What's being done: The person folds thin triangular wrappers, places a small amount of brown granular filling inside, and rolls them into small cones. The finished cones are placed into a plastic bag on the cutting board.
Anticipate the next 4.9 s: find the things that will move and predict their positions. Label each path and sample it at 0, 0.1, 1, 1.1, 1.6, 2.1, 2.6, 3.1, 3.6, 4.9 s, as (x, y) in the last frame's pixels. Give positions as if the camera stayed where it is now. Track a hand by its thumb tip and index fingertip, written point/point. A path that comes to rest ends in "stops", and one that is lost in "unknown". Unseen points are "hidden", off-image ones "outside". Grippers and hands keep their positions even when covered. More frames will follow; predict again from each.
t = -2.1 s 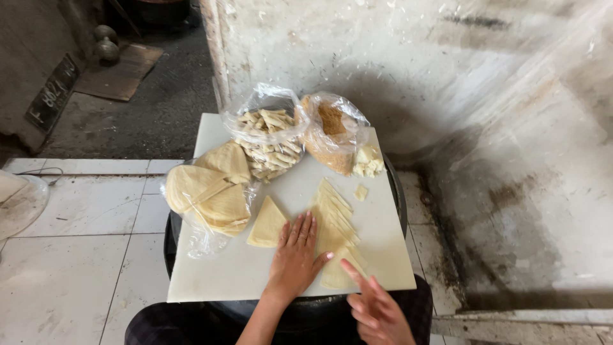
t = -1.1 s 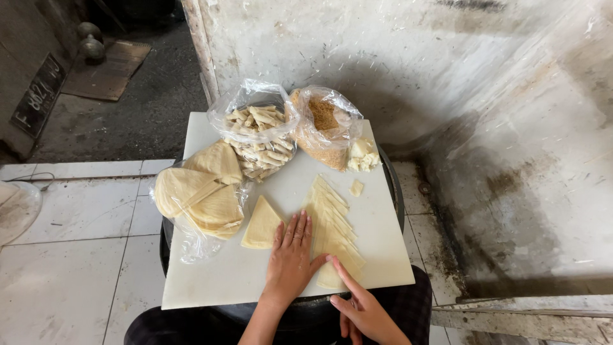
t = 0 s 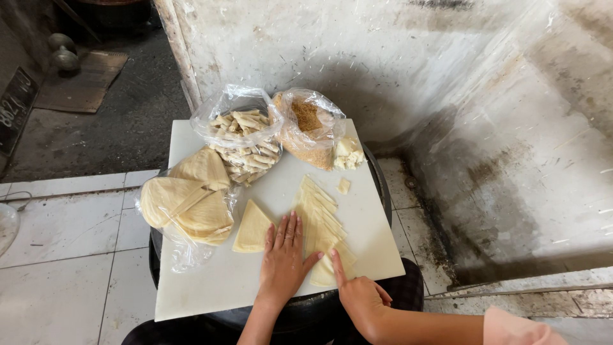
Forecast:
thin triangular wrapper: (327, 270) (328, 271) (328, 268) (329, 268) (327, 265) (324, 260) (324, 262) (325, 262) (321, 265) (369, 218)
small stack of triangular wrappers: (252, 230) (252, 230) (252, 230) (252, 230) (252, 230) (252, 230) (252, 230) (252, 230) (252, 230) (265, 227)
left hand: (322, 253)/(296, 218) (322, 252)/(296, 217) (322, 252)/(296, 217) (322, 252)/(296, 217) (314, 247)/(300, 217) (306, 284)/(311, 273) (311, 284)/(311, 274) (311, 284)/(309, 277) (314, 280)/(306, 265) (263, 237)/(246, 230)
right hand: (381, 292)/(343, 254) (381, 297)/(343, 257) (378, 314)/(352, 274) (366, 323)/(352, 275) (331, 289)/(324, 268) (329, 285)/(326, 261) (328, 279)/(330, 266) (325, 286)/(329, 278) (330, 274)/(333, 272) (382, 210)/(379, 205)

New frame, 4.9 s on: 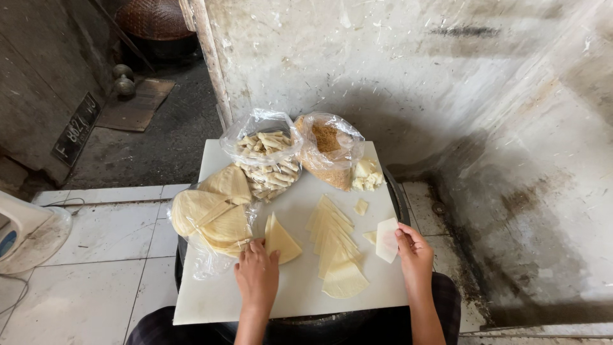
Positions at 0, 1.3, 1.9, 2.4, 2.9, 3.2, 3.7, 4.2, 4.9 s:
thin triangular wrapper: (387, 240) (294, 250) (295, 264) stops
small square wrapper piece: (361, 207) (361, 207) (361, 208) (361, 208) (360, 209) (360, 207) (355, 209) (356, 201) (332, 167)
small stack of triangular wrappers: (280, 241) (239, 271) (240, 273) (240, 272) (233, 274) stops
left hand: (277, 252)/(262, 243) (220, 279)/(210, 280) (223, 282)/(225, 264) (222, 278)/(224, 270) (271, 283)/(264, 277) (284, 274)/(270, 270) (289, 271)/(277, 267) (291, 274)/(280, 273) (296, 277)/(284, 265)
right hand: (398, 232)/(396, 226) (294, 274)/(281, 267) (342, 209)/(338, 200) (360, 209)/(359, 200) (360, 210)/(358, 202) (363, 208)/(358, 203) (358, 206)/(358, 201) (362, 199)/(362, 194) (332, 133)/(329, 133)

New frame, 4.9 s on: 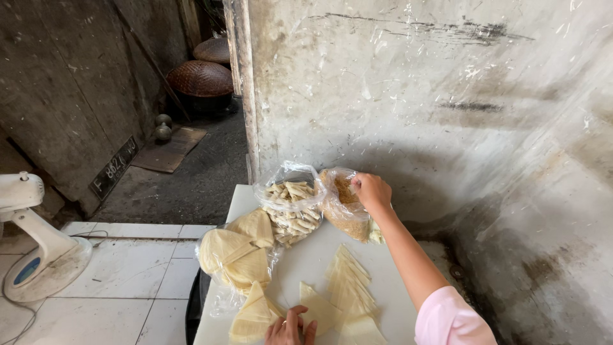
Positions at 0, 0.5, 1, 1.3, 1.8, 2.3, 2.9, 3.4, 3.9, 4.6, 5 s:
small square wrapper piece: (355, 213) (342, 192) (348, 188) (352, 187) (344, 234) (321, 303) (372, 285) (389, 292) stops
left hand: (314, 321)/(303, 307) (315, 324)/(305, 309) (309, 322)/(303, 309) (310, 320)/(303, 306) (306, 324)/(300, 309) (310, 324)/(298, 304) (304, 324)/(295, 305) (310, 333)/(306, 318) (308, 324)/(308, 319) (311, 319)/(305, 309) (308, 314)/(302, 315)
right hand: (356, 183)/(353, 183) (347, 190)/(343, 188) (355, 187)/(352, 183) (358, 185)/(357, 184) (354, 236)/(352, 233) (326, 299)/(324, 295) (375, 278)/(371, 270) (330, 312)/(333, 304) (324, 310)/(322, 294) (324, 314)/(320, 306) (320, 311)/(322, 308)

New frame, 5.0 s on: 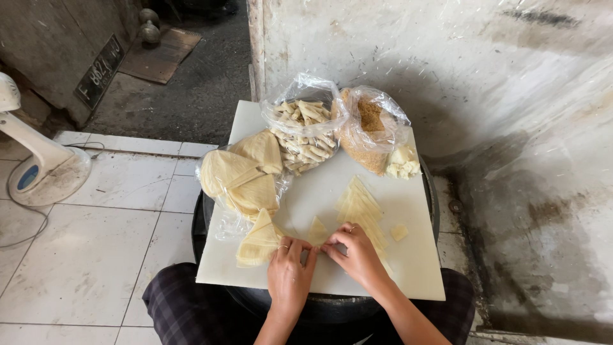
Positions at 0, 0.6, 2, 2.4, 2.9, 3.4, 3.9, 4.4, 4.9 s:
thin triangular wrapper: (367, 270) (367, 270) (367, 270) (367, 270) (365, 261) (390, 250) (413, 215) (315, 211) (316, 216)
left hand: (314, 250)/(307, 251) (312, 250)/(308, 250) (305, 250)/(301, 238) (316, 251)/(311, 247) (332, 275)/(334, 250) (341, 286)/(345, 254) (323, 247)/(316, 228) (304, 222)/(292, 215) (305, 222)/(297, 223)
right hand: (326, 248)/(328, 245) (327, 252)/(325, 247) (332, 151)/(336, 142) (343, 191)/(340, 181) (364, 293)/(363, 281) (407, 250)/(398, 249) (429, 221)/(427, 213) (338, 234)/(331, 218) (409, 225)/(405, 214)

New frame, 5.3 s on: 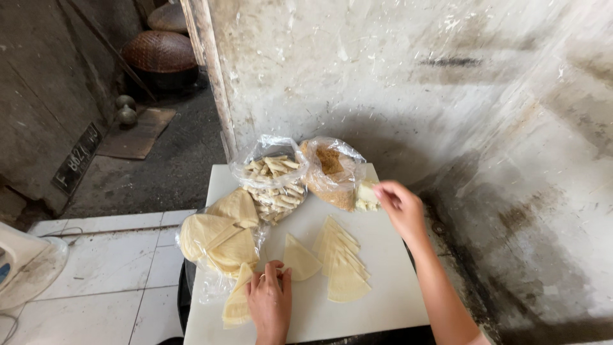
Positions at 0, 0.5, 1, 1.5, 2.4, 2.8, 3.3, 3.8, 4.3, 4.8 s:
small square wrapper piece: (368, 191) (326, 153) (344, 161) (341, 161) (336, 162) (337, 161) (327, 168) (332, 157) (299, 200) (294, 254)
right hand: (378, 196)/(376, 191) (332, 147)/(329, 146) (348, 156)/(345, 157) (334, 165)/(331, 167) (340, 162)/(338, 162) (342, 160)/(339, 158) (330, 163)/(328, 162) (340, 156)/(337, 154) (308, 196)/(303, 194) (297, 248)/(294, 247)

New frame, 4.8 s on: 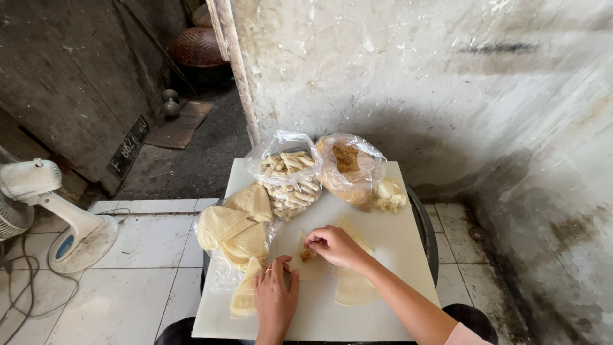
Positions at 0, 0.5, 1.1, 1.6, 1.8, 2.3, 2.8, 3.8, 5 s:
small square wrapper piece: (306, 252) (307, 253) (306, 257) (305, 254) (309, 256) (320, 253) (313, 259) (319, 228) (326, 224)
right hand: (310, 247)/(307, 245) (311, 250)/(308, 248) (311, 255)/(307, 254) (307, 253)/(301, 249) (313, 256)/(308, 253) (324, 256)/(321, 254) (320, 261)/(316, 259) (324, 229)/(323, 222) (318, 253)/(319, 245)

